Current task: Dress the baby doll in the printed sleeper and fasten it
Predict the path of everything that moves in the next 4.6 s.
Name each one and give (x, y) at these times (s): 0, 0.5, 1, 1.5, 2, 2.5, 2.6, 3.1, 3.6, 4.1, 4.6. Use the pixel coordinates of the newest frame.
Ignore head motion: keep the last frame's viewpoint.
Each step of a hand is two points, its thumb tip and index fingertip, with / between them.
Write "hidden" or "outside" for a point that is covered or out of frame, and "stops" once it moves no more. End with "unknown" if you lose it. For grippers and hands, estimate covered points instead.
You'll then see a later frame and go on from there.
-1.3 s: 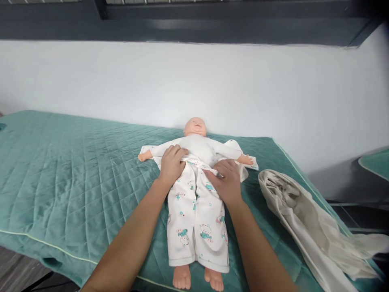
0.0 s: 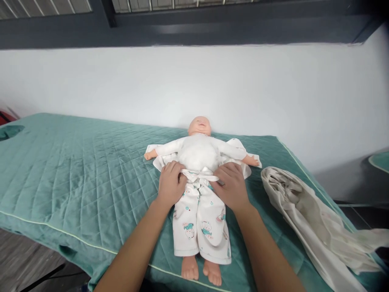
white printed baby pants: (200, 214) (200, 216) (199, 212) (198, 199) (197, 201) (196, 204) (197, 206) (195, 211) (197, 212) (196, 218) (195, 221)
left hand: (181, 174)/(185, 172) (180, 173)/(183, 171) (182, 170)/(181, 167) (184, 165)/(181, 156) (183, 163)/(181, 160) (182, 171)/(181, 178) (182, 177)/(181, 183) (187, 183)/(182, 177) (184, 198)/(180, 199) (185, 202)/(180, 197) (182, 220)/(180, 216)
right hand: (213, 174)/(217, 183) (213, 185)/(217, 185) (213, 187)/(216, 179) (209, 179)/(214, 171) (205, 176)/(213, 180) (207, 176)/(215, 181) (209, 176)/(216, 181) (209, 190)/(219, 202) (210, 190)/(215, 196) (209, 213)/(214, 220) (206, 215)/(210, 214)

